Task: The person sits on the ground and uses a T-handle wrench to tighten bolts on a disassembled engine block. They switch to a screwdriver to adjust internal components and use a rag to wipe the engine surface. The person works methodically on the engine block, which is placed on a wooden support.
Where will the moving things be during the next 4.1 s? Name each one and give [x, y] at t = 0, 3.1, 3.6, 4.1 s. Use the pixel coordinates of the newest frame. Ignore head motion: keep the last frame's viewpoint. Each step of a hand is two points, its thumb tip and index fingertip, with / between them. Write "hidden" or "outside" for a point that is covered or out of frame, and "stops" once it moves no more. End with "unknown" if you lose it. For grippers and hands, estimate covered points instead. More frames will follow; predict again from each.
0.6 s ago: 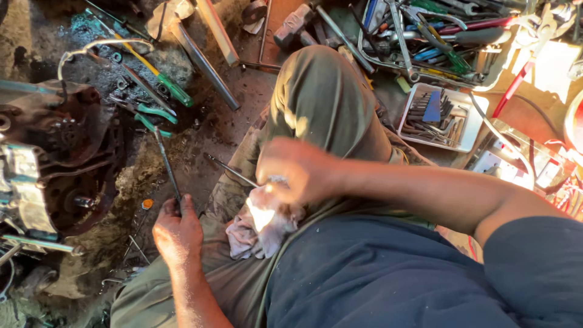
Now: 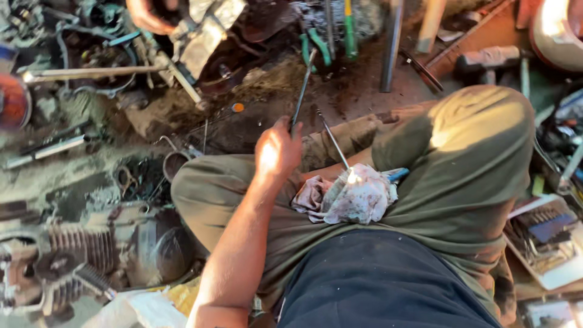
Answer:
long metal chisel rod: [302, 91] [283, 71] stops
left hand: [299, 124]/[287, 121] [294, 97]/[302, 102] stops

